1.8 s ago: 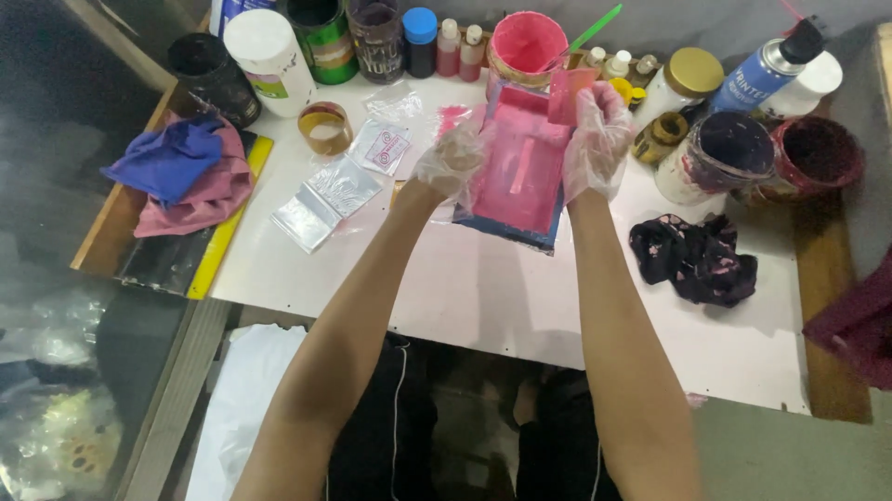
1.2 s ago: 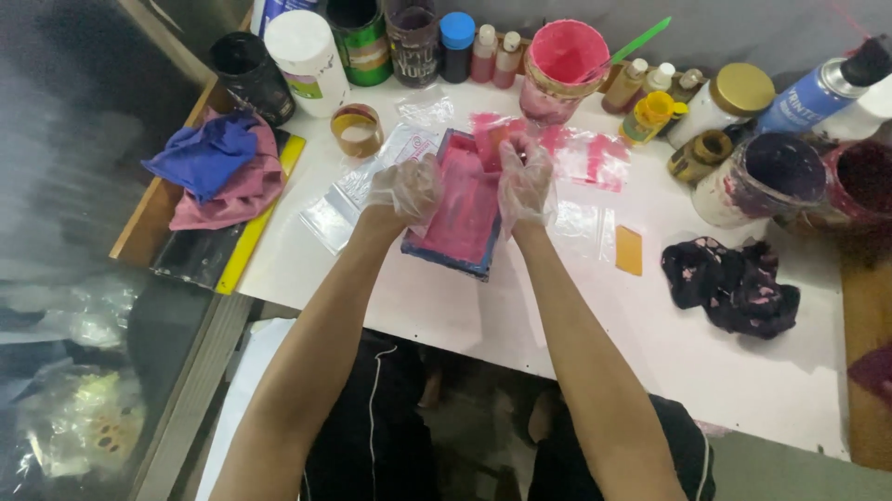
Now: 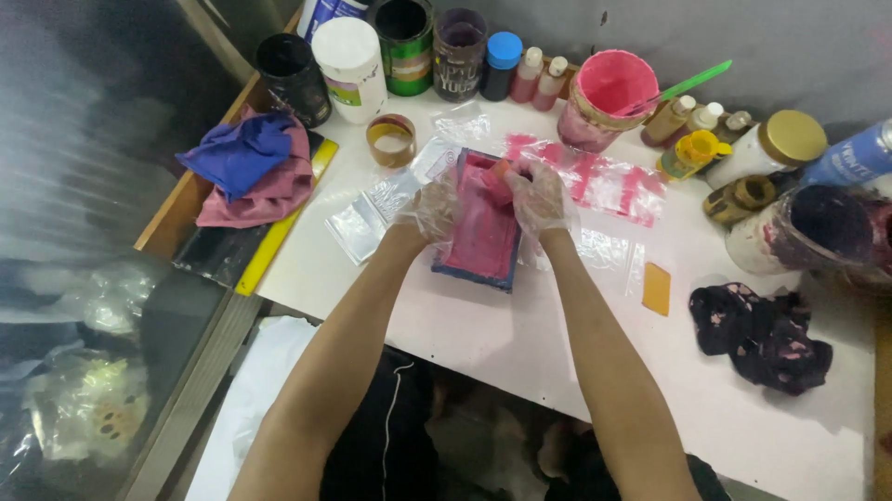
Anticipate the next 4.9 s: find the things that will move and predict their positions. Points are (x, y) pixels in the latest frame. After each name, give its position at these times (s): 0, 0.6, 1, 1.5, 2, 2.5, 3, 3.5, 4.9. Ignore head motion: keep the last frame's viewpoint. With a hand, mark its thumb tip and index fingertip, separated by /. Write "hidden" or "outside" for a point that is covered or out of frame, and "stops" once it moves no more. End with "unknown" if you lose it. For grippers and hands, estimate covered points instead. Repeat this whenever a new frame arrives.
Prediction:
blue screen-printing frame with pink ink: (482, 221) (472, 223) (481, 227) (533, 197) (497, 220) (476, 226) (480, 227) stops
orange squeegee coated in pink ink: (500, 180) (490, 181) (502, 183) (562, 144) (521, 178) (501, 185) (501, 185) (503, 189) (486, 206)
left hand: (458, 175)/(452, 186) (461, 188)/(451, 182) (472, 199)/(463, 183) (508, 183)/(504, 140) (473, 163)/(443, 160) (468, 215)/(464, 178) (465, 215)/(468, 193) (461, 208)/(464, 210) (468, 214)/(462, 218)
right hand: (501, 174)/(502, 179) (496, 177)/(494, 181) (506, 176)/(506, 180) (566, 136)/(565, 131) (520, 170)/(519, 170) (503, 178)/(502, 179) (503, 177)/(504, 179) (505, 181)/(506, 181) (490, 207)/(499, 210)

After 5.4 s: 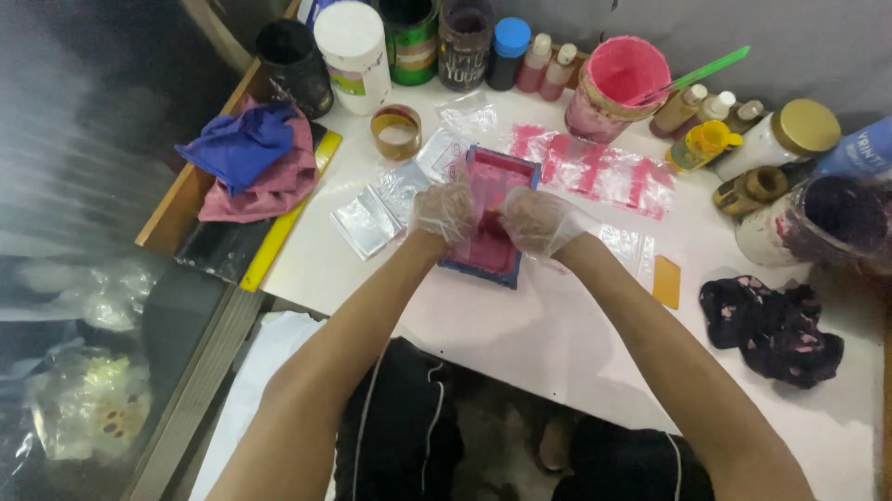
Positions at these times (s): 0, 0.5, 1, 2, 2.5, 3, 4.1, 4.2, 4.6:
orange squeegee coated in pink ink: (496, 218) (492, 208) (490, 222) (490, 251) (498, 175) (487, 256) (495, 250) (509, 215) (555, 183)
left hand: (477, 210)/(472, 197) (468, 203)/(467, 187) (474, 215)/(469, 209) (476, 210)/(469, 214) (473, 208)/(468, 206) (474, 211)/(469, 202) (478, 212)/(470, 215) stops
right hand: (511, 208)/(519, 208) (481, 218)/(490, 216) (494, 231)/(501, 228) (502, 251)/(508, 241) (493, 198)/(501, 186) (499, 255)/(510, 240) (498, 241)/(511, 246) (501, 221)/(521, 210) (566, 183)/(566, 183)

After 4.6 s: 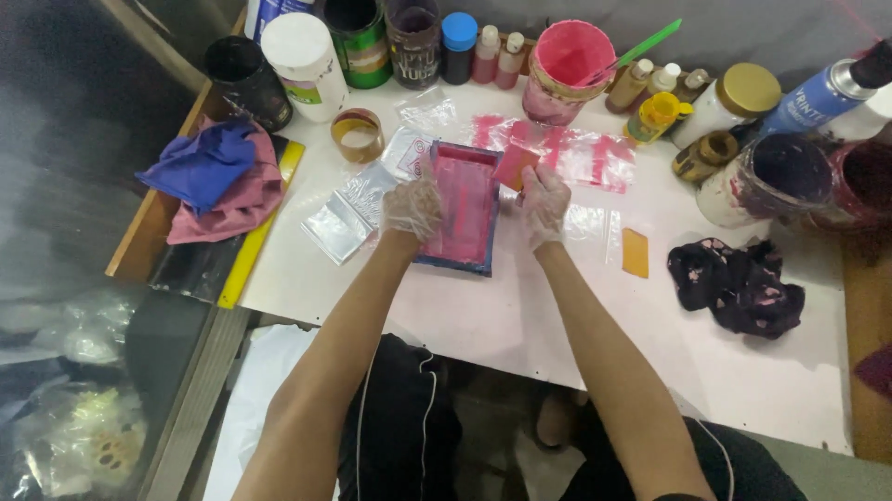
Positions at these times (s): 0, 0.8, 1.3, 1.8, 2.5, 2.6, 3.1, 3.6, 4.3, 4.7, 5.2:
blue screen-printing frame with pink ink: (459, 209) (432, 174) (439, 109) (493, 153) (428, 136) (427, 141) (462, 166) (501, 203) (503, 220) (495, 224) (498, 216)
orange squeegee coated in pink ink: (517, 167) (531, 163) (544, 151) (586, 121) (507, 175) (508, 176) (567, 132) (548, 171) (535, 183) stops
left hand: (440, 202)/(436, 213) (401, 156)/(394, 141) (385, 94)/(382, 89) (450, 130)/(440, 121) (394, 144)/(373, 129) (392, 146)/(371, 129) (426, 150)/(414, 139) (464, 161)/(453, 179) (480, 183)/(460, 177) (466, 208)/(459, 180) (473, 216)/(467, 188)
right hand: (527, 166)/(527, 166) (542, 166)/(542, 167) (559, 155)/(549, 160) (592, 121)/(590, 120) (517, 173)/(510, 177) (519, 172)/(513, 175) (579, 132)/(572, 129) (557, 156)/(559, 153) (537, 171)/(547, 170) (528, 174)/(538, 173) (531, 167)/(541, 168)

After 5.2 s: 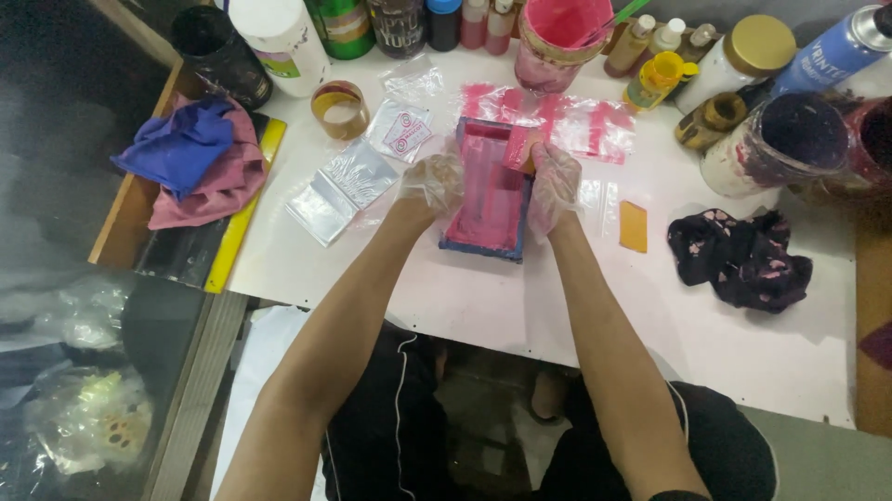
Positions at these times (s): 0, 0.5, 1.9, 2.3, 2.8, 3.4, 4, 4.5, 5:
left hand: (467, 190)/(461, 161) (468, 172)/(461, 147) (462, 170)/(453, 153) (465, 169)/(455, 154) (446, 158)/(435, 147) (440, 177)/(437, 165) (450, 194)/(438, 160) (450, 193)/(456, 152) (453, 196)/(457, 142)
right hand: (522, 136)/(535, 137) (532, 127)/(544, 130) (526, 142)/(537, 141) (524, 143)/(536, 142) (534, 138)/(546, 137) (543, 141)/(550, 141) (533, 136)/(540, 136) (550, 141)/(550, 139) (524, 153)/(525, 151)

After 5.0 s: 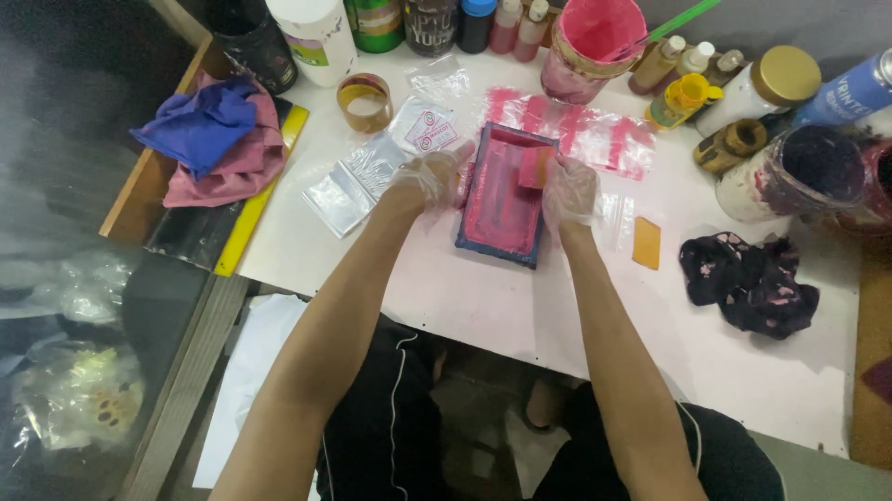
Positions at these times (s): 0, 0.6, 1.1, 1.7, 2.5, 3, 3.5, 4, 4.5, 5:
orange squeegee coated in pink ink: (537, 168) (528, 173) (530, 178) (529, 177) (532, 177) (547, 166) (522, 148) (503, 170) (505, 228) (501, 160)
left hand: (467, 197)/(475, 144) (462, 207)/(470, 146) (457, 208)/(469, 145) (456, 207)/(468, 144) (453, 157)/(452, 148) (465, 160)/(463, 158) (488, 177)/(482, 165) (490, 187)/(483, 165) (484, 181)/(479, 183) (494, 181)/(481, 148)
right hand: (540, 160)/(540, 158) (538, 170)/(537, 169) (537, 172)/(535, 171) (538, 172)/(537, 173) (537, 174)/(537, 171) (559, 160)/(558, 157) (530, 151)/(537, 142) (507, 159)/(515, 146) (525, 206)/(533, 191) (496, 163)/(503, 146)

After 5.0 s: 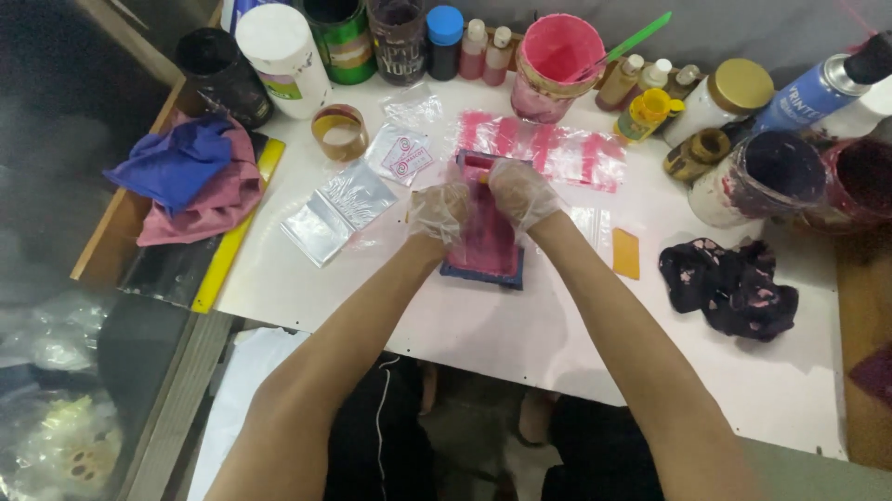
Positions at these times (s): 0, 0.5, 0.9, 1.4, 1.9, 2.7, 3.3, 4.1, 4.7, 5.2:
orange squeegee coated in pink ink: (484, 181) (492, 231) (483, 169) (486, 230) (487, 240) (481, 220) (497, 169) (484, 245) (491, 181) (492, 205)
left hand: (476, 202)/(462, 170) (464, 192)/(453, 154) (468, 181)/(464, 171) (477, 210)/(464, 199) (472, 200)/(461, 196) (464, 188)/(457, 184) (488, 220)/(456, 162) (457, 187)/(450, 154) (469, 194)/(463, 179) (475, 192)/(464, 173)
right hand: (479, 184)/(485, 168) (489, 225)/(492, 227) (468, 206)/(488, 194) (482, 246)/(500, 244) (482, 239)/(506, 245) (486, 216)/(488, 211) (477, 191)/(502, 178) (481, 246)/(477, 244) (483, 200)/(477, 201) (486, 212)/(486, 217)

